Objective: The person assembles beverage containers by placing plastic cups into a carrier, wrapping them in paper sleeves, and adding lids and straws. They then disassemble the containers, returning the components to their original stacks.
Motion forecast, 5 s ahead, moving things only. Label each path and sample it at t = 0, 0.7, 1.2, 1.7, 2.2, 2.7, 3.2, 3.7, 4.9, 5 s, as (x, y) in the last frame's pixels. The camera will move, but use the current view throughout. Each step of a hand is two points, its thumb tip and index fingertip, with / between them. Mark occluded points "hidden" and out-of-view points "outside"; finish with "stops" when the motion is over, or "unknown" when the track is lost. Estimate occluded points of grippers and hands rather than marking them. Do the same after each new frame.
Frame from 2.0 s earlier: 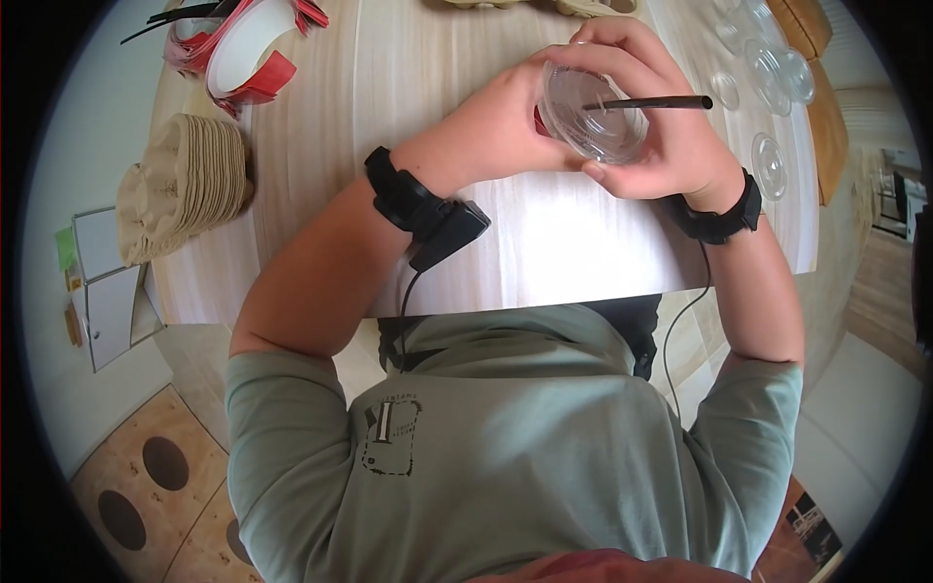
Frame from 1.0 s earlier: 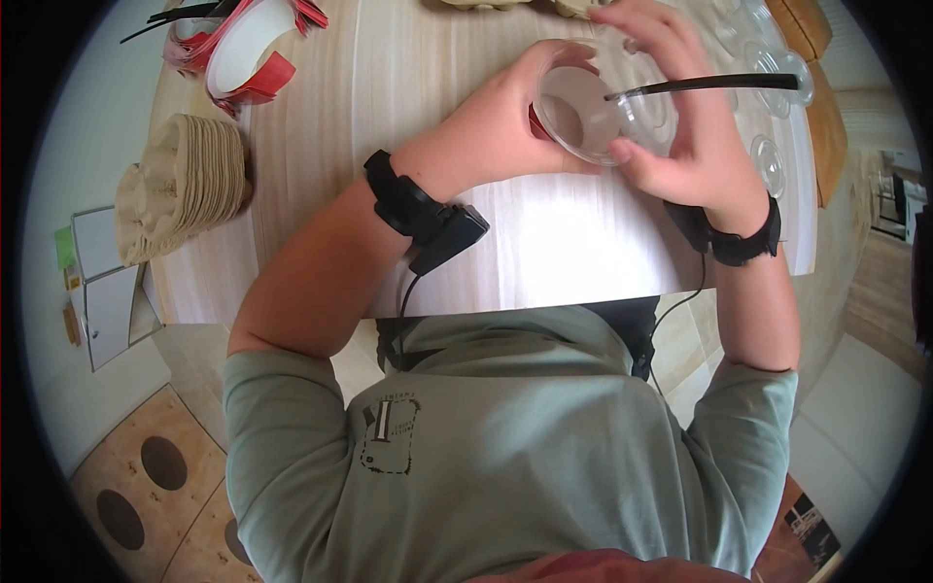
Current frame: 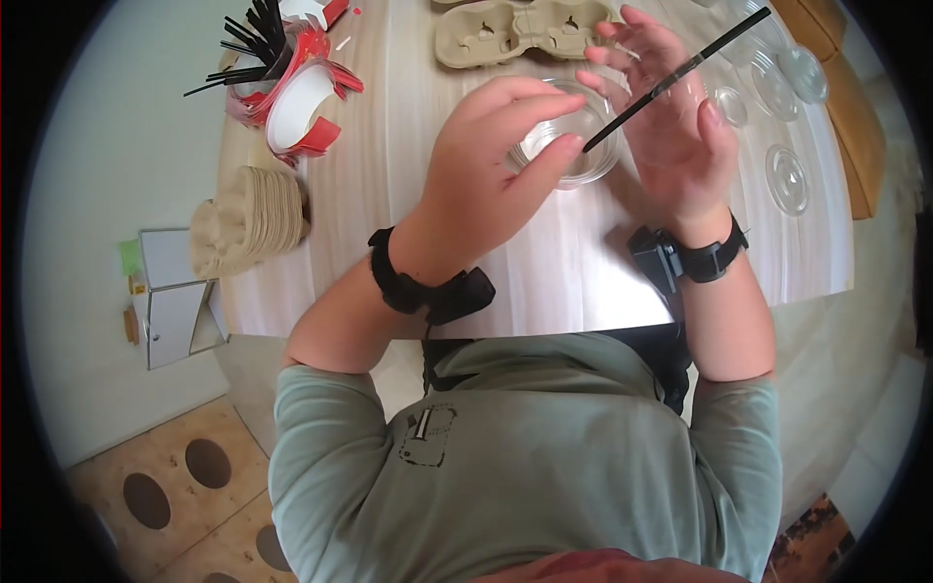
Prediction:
clear plastic lid: (668, 96) (690, 90) (735, 120) (717, 112) (701, 100) (687, 105) (684, 98) hidden (783, 172) (780, 170)
black straw: (676, 76) (702, 67) (319, 77) (180, 34) (231, 45) hidden hidden hidden hidden hidden
left hand: (560, 139)/(578, 100) (629, 141)/(628, 129) (350, 87)/(352, 74) (219, 31)/(224, 35) (216, 43)/(210, 46) (224, 41)/(224, 58) (525, 211)/(477, 41) (574, 240)/(497, 66) (578, 204)/(549, 104) (579, 203)/(550, 105)
right hand: (738, 92)/(645, 7) (733, 125)/(640, 11) (812, 123)/(722, 3) (774, 109)/(690, 4) (760, 99)/(673, 1) (751, 114)/(690, 21) (725, 110)/(662, 14) unknown

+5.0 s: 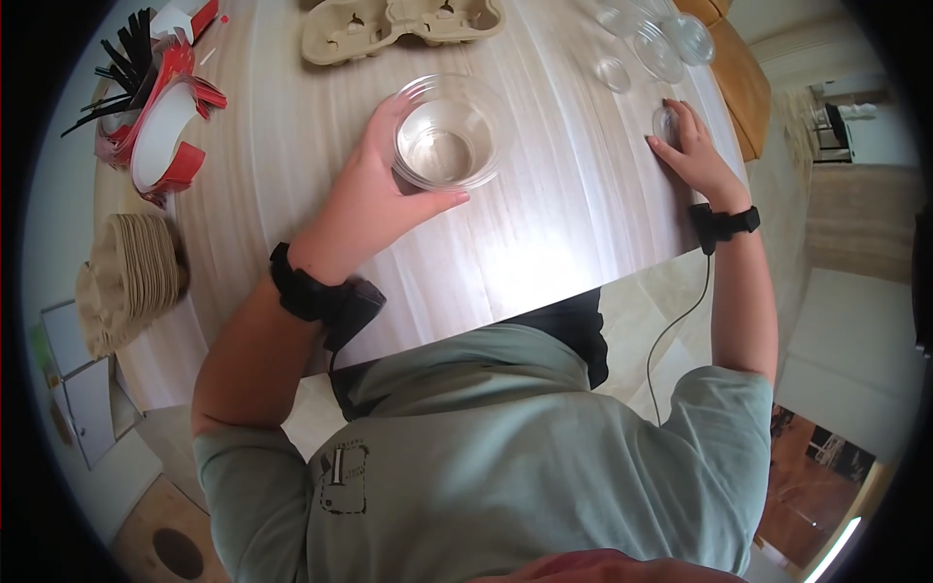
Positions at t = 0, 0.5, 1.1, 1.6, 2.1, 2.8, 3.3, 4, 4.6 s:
clear plastic cup: (448, 134) (446, 137) (433, 138) (542, 19) (686, 19) hidden hidden hidden hidden
red paper cup sleeve: (439, 152) (430, 156) (421, 160) (431, 151) (433, 152) (454, 142) (411, 131) (401, 102) (261, 50)
left hand: (461, 191)/(421, 91) (457, 191)/(430, 95) (457, 194)/(418, 88) (457, 198)/(422, 95) (446, 194)/(424, 96) (449, 171)/(430, 99) (403, 120)/(400, 84) (374, 123)/(368, 97) (209, 112)/(240, 69)
right hand: (651, 138)/(669, 101) (733, 110)/(761, 90) (480, 199)/(468, 167) (588, 67)/(582, 48) (701, 39)/(697, 36) (619, 48)/outside (420, 138)/(425, 48) (460, 88)/(460, 23) (510, 74)/(481, 13)

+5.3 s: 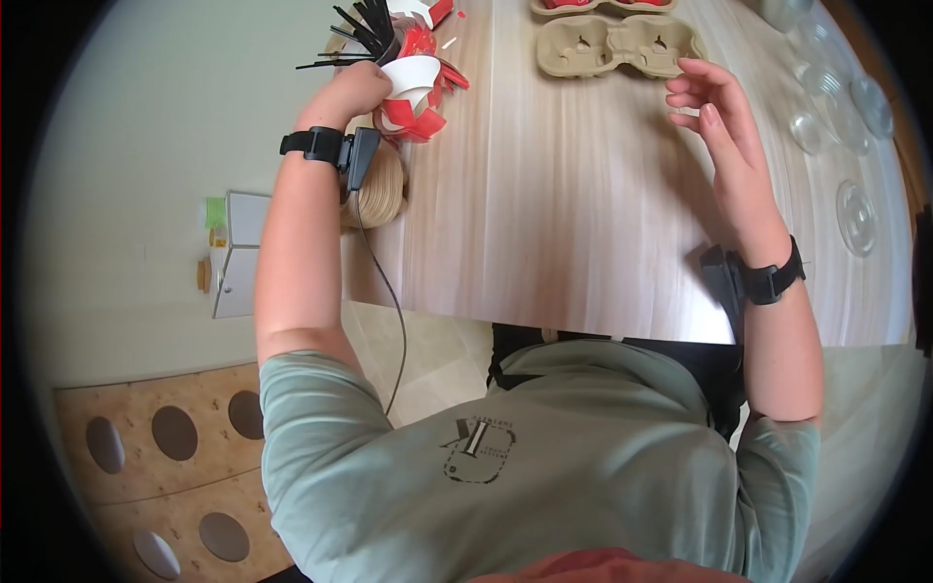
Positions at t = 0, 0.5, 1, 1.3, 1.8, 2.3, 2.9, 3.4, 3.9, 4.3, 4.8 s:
cardboard two-cup carrier: (620, 47) (620, 47) (620, 47) (620, 47) (620, 47) (624, 47) (511, 59) (306, 178) (319, 181) (326, 188) (326, 188)
left hand: (382, 87)/(382, 89) (388, 69)/(390, 84) (419, 89)/(400, 95) (420, 94)/(391, 100) (531, 49)/(513, 31) (566, 46)/(561, 48) (405, 47)/(399, 34) (262, 205)/(265, 200) (343, 181)/(310, 163) (329, 163)/(292, 151) (594, 65)/(573, 17)
right hand: (699, 102)/(676, 61) (690, 107)/(666, 78) (688, 108)/(663, 85) (687, 108)/(663, 87) (707, 86)/(707, 63) (701, 82)/(691, 70) (723, 78)/(707, 61) (707, 89)/(691, 76) (707, 93)/(691, 82) stops

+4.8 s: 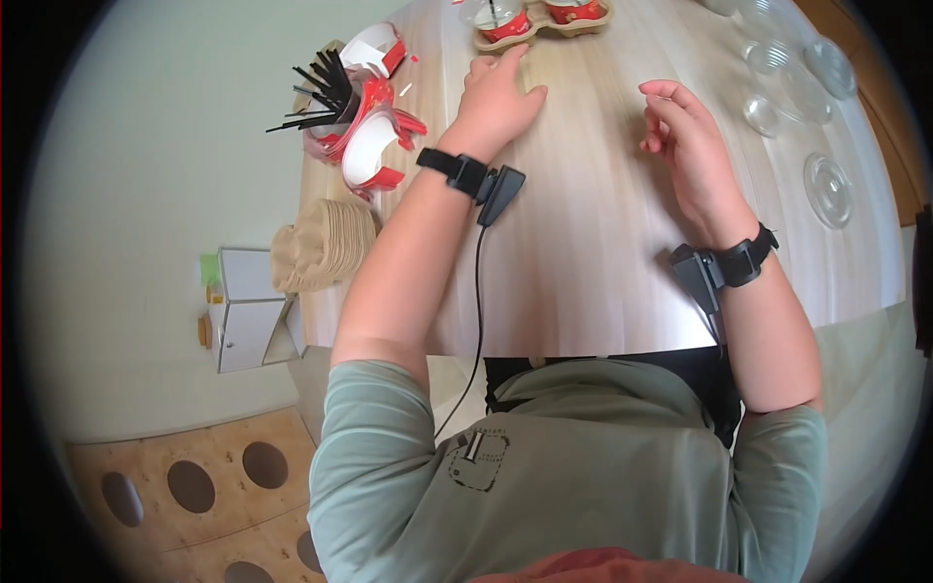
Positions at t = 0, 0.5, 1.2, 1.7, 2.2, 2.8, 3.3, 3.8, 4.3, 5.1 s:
cardboard two-cup carrier: (542, 29) (548, 29) (551, 93) (558, 99) (565, 103) (567, 105) (572, 104) (579, 106) (577, 106) (577, 81)
clear plastic cup: (574, 6) (573, 7) (588, 66) (589, 66) (593, 58) (599, 58) (602, 57) (608, 56) (608, 55) (534, 138)
clear plastic lid: hidden outside (585, 51) (587, 52) (592, 43) (596, 43) (599, 43) (603, 41) (601, 42) (529, 127)
black straw: hidden (577, 1) (574, 35) (579, 43) (588, 38) (596, 43) (602, 45) (608, 43) (612, 46) (499, 100)
red paper cup sleeve: (577, 13) (578, 19) (591, 85) (593, 86) (596, 81) (601, 84) (604, 82) (613, 81) (615, 84) (552, 169)
red-sleeved cup with lid and straw: (497, 17) (496, 15) (499, 73) (514, 75) stops
left hand: (541, 91)/(516, 47) (537, 72)/(510, 37) (523, 141)/(509, 103) (564, 109)/(541, 80) (593, 103)/(557, 59) (599, 114)/(549, 56) (598, 113)/(565, 50) (600, 112)/(570, 41) (615, 128)/(584, 41) (519, 207)/(489, 142)
right hand: (653, 98)/(638, 92) (645, 97)/(632, 95) (651, 94)/(639, 87) (652, 87)/(646, 65) (637, 91)/(629, 60) (640, 94)/(636, 54) (631, 102)/(636, 57) (632, 113)/(633, 43) (625, 124)/(642, 44) (589, 178)/(572, 119)

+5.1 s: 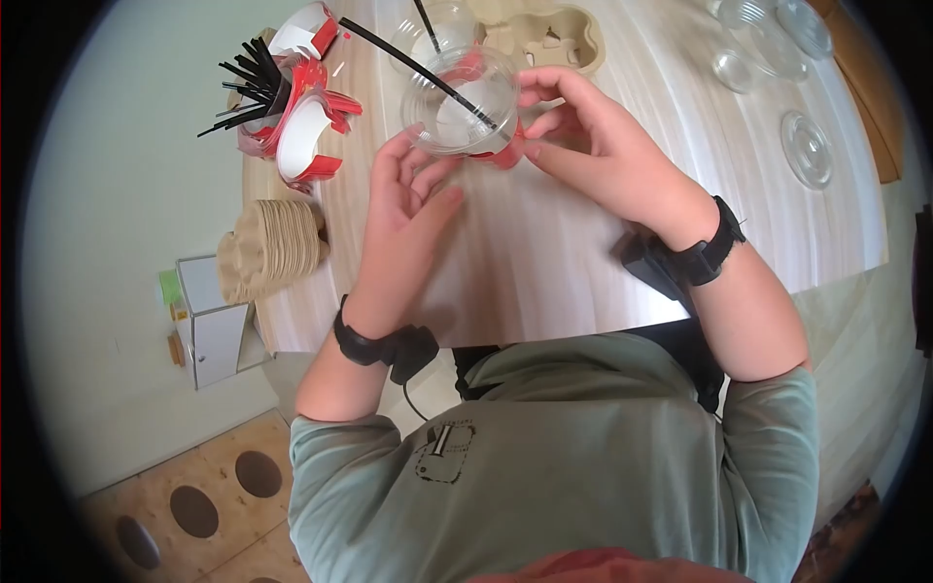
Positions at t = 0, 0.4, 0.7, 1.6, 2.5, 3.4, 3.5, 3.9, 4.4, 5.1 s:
cardboard two-cup carrier: (513, 44) (513, 44) (495, 23) (462, 39) stops
clear plastic cup: (468, 111) (488, 91) (498, 51) (516, 137) (536, 173) (521, 199) (527, 198) (512, 241) (529, 202) (565, 155)
clear plastic lid: (461, 99) (485, 79) (497, 39) (520, 125) (532, 169) (514, 172) (523, 169) (491, 205) (538, 135) (630, 91)
black straw: (423, 71) (467, 54) (491, 33) (499, 88) (539, 110) (540, 122) (546, 116) (508, 167) (537, 115) (636, 77)
red paper cup sleeve: (493, 143) (508, 120) (515, 81) (506, 65) stops
red-sleeved cup with lid and straw: (440, 35) (440, 35) (426, 21) (437, 30) stops
left hand: (457, 192)/(418, 120) (511, 120)/(462, 62) (524, 81)/(471, 37) (557, 195)/(497, 79) (550, 226)/(557, 132) (530, 209)/(563, 159) (537, 210)/(565, 154) (473, 235)/(571, 210) (509, 251)/(573, 165) (570, 219)/(523, 88)
right hand: (536, 151)/(512, 85) (545, 133)/(532, 79) (547, 113)/(553, 49) (636, 82)/outside (541, 213)/(486, 117) (507, 249)/(481, 121) (508, 239)/(487, 123) (530, 284)/(474, 151) (558, 209)/(513, 62) (709, 177)/outside

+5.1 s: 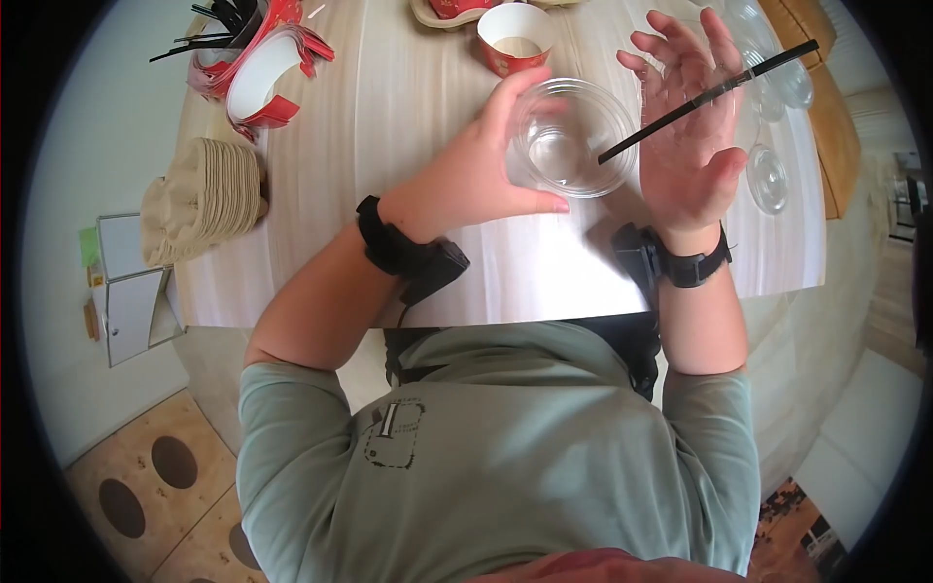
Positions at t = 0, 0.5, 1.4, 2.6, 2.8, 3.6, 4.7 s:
clear plastic lid: (697, 105) (703, 125) (744, 143) (728, 131) (743, 119) (900, 261) (758, 164)
black straw: (709, 96) (716, 121) (195, 1) (205, 29) hidden hidden hidden
left hand: (561, 204)/(546, 66) (606, 161)/(624, 117) outside (188, 11)/(184, 31) (201, 6)/(192, 30) (584, 194)/(611, 73) (565, 188)/(545, 62)
right hand: (767, 197)/(702, 7) (654, 252)/(706, 22) (784, 229)/(792, 54) (752, 166)/(739, 29) (771, 214)/(768, 64) unknown

